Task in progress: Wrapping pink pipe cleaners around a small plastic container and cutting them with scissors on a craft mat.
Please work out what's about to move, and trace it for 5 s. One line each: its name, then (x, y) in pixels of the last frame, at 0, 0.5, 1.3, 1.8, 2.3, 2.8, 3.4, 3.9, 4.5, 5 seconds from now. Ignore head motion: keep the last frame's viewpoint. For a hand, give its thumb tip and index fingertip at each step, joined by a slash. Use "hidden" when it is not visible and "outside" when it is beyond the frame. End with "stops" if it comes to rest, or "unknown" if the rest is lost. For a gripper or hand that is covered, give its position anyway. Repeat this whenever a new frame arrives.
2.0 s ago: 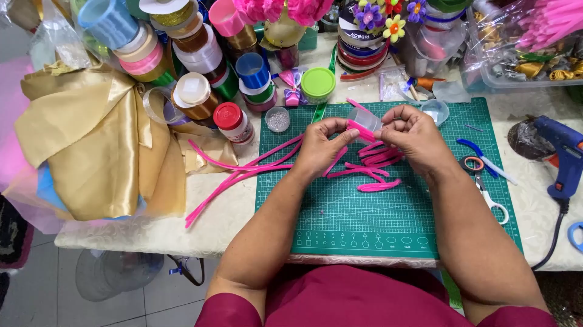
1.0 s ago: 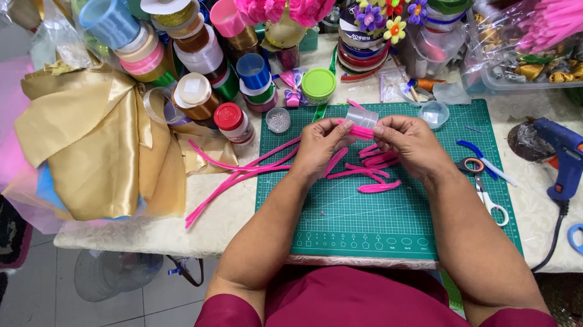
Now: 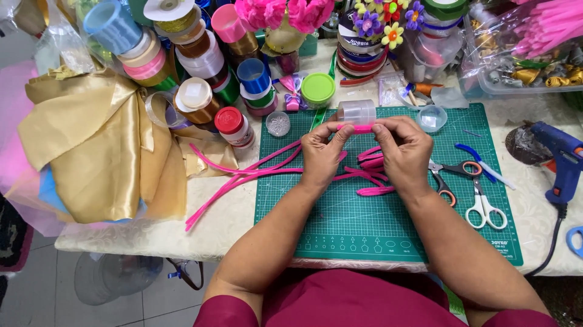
small clear plastic container: (357, 114) (360, 116) (371, 110) (365, 115) (363, 117) (360, 116) (351, 117) (325, 107) (360, 124) (358, 125)
short pink pipe cleaner: (353, 175) (353, 175) (353, 175) (353, 175) (353, 175) (353, 175) (353, 175) (345, 161) (358, 127) (351, 131)
left hand: (355, 126)/(355, 126) (355, 127)/(355, 126) (352, 130)/(352, 114) (346, 127)/(344, 113) (346, 121)/(343, 114) (348, 125)/(347, 122) (343, 122)/(342, 124) (319, 112)/(314, 107) (357, 139)/(352, 119) (356, 131)/(351, 120)
right hand: (376, 122)/(373, 121) (374, 127)/(371, 129) (379, 120)/(377, 127) (371, 126)/(372, 134) (369, 128)/(370, 136) (366, 126)/(367, 132) (358, 130)/(359, 132) (345, 163)/(344, 160) (370, 126)/(367, 126) (370, 130)/(359, 134)

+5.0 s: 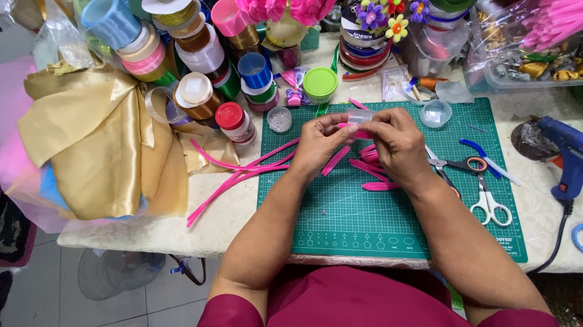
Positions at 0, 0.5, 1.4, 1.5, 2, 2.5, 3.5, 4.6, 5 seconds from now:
small clear plastic container: (361, 121) (357, 121) (359, 117) (360, 116) (360, 108) (363, 107) (368, 111) (366, 112) (361, 118)
short pink pipe cleaner: (353, 126) (357, 126) (360, 122) (361, 122) (364, 119) (368, 124) (366, 125) (363, 126) (361, 129)
left hand: (358, 127)/(353, 115) (352, 124)/(349, 115) (348, 121)/(348, 113) (349, 121)/(350, 113) (356, 120)/(352, 109) (360, 129)/(356, 120) (354, 121)/(345, 103) (348, 122)/(337, 93) (352, 124)/(328, 87)
right hand: (373, 126)/(362, 130) (375, 129)/(370, 122) (378, 118)/(377, 120) (380, 118)/(378, 120) (383, 116)/(378, 111) (381, 119)/(378, 114) (375, 124)/(375, 124) (374, 125)/(374, 126) (362, 132)/(363, 133)

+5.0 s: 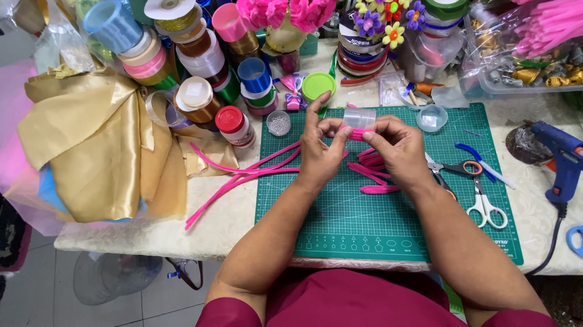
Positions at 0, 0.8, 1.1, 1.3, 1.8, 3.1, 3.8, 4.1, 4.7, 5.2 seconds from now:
small clear plastic container: (359, 122) (354, 120) (347, 116) (347, 123) (344, 116) (358, 128) (354, 120) (354, 120) stops
short pink pipe cleaner: (367, 169) (367, 169) (352, 166) (352, 163) (359, 145) (358, 130) (351, 124) stops
left hand: (350, 127)/(326, 91) (348, 126)/(321, 91) (327, 115)/(318, 86) (325, 120)/(321, 90) (321, 110)/(310, 86) (366, 141)/(342, 96) (347, 122)/(316, 93) (349, 124)/(318, 93) (346, 122)/(319, 95) (350, 125)/(321, 96)
right hand: (359, 135)/(361, 136) (360, 136)/(362, 136) (356, 167)/(356, 157) (356, 166)/(357, 164) (364, 146)/(360, 147) (368, 131)/(373, 121) (379, 124)/(379, 117) (369, 129)/(372, 122) (372, 127)/(362, 124) (375, 129)/(359, 129)

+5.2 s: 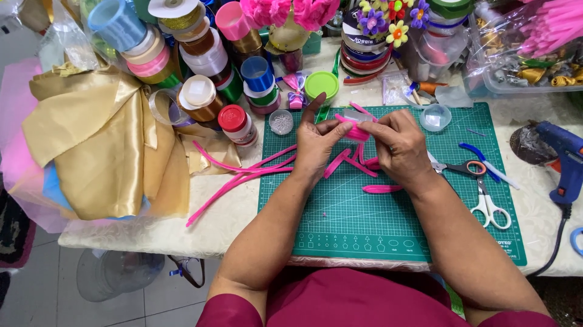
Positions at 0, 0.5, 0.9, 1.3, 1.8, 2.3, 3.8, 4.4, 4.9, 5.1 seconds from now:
small clear plastic container: (357, 124) (352, 118) (356, 117) (361, 121) (362, 115) (361, 114) (383, 111) (374, 117) stops
short pink pipe cleaner: (353, 123) (351, 121) (354, 122) (357, 126) (359, 125) (362, 127) (369, 121) (361, 129) hidden hidden
left hand: (353, 124)/(323, 95) (348, 119)/(316, 92) (352, 122)/(318, 90) (352, 125)/(332, 97) (357, 126)/(330, 92) (359, 129)/(328, 94) (356, 135)/(361, 113) (350, 123)/(353, 115) (354, 126)/(353, 106) (356, 125)/(354, 120)
right hand: (378, 128)/(362, 129) (371, 128)/(371, 115) (371, 128)/(369, 122) (375, 127)/(372, 126) (377, 121)/(382, 121) (379, 123)/(379, 118) (382, 125)/(384, 131) (371, 131)/(374, 138) stops

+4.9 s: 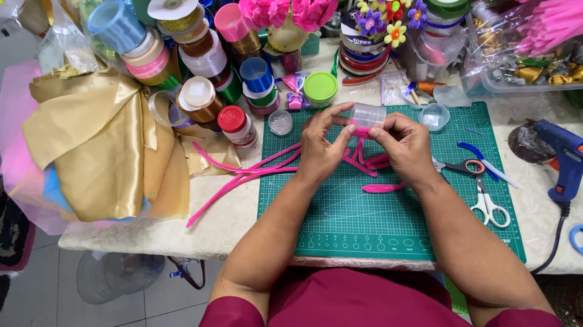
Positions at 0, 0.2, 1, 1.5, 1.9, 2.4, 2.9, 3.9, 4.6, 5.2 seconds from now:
small clear plastic container: (368, 118) (370, 116) (366, 118) (339, 100) (333, 100) (365, 127) (360, 123) (359, 119) (363, 114) (366, 113)
short pink pipe cleaner: (361, 167) (361, 167) (361, 167) (348, 160) (363, 137) (365, 123) (359, 125) (359, 123) (363, 124) (365, 128)
left hand: (354, 125)/(353, 105) (356, 125)/(354, 120) (359, 128)/(358, 126) (323, 106)/(323, 108) (327, 105)/(325, 104) (360, 131)/(358, 124) (360, 128)/(357, 123) (354, 122)/(353, 120) (356, 122)/(357, 120) (361, 128)/(360, 129)
right hand: (367, 130)/(371, 135) (369, 129)/(373, 134) (362, 128)/(365, 132) (353, 164)/(355, 161) (368, 138)/(365, 137) (382, 121)/(386, 114) (371, 127)/(375, 119) (374, 127)/(377, 128) (379, 122)/(383, 120) (378, 126)/(377, 125)

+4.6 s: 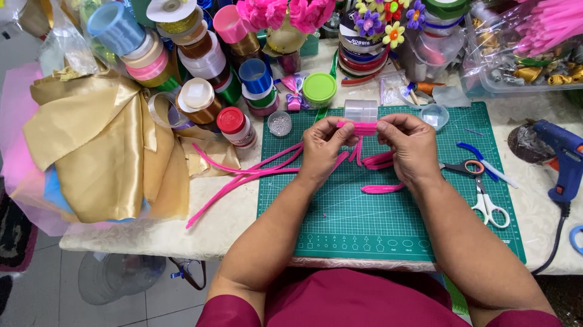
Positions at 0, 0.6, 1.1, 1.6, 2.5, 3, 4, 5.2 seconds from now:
small clear plastic container: (361, 115) (363, 114) (367, 116) (370, 118) (363, 116) (339, 108) (363, 126) (358, 121)
short pink pipe cleaner: (359, 155) (359, 155) (359, 155) (359, 155) (359, 155) (359, 153) (357, 127) (360, 128)
left hand: (354, 123)/(354, 121) (359, 129)/(358, 130) (354, 125)/(359, 126) (346, 122)/(340, 121) (353, 126)/(353, 126) (333, 115)/(336, 119) (361, 133)/(358, 126) (353, 124)/(355, 121)
right hand: (376, 123)/(381, 121) (376, 127)/(374, 126) (372, 127)/(372, 131) (366, 134)/(372, 143) (368, 129)/(372, 130) (356, 150)/(366, 148) (373, 125)/(369, 123) (374, 127)/(372, 127)

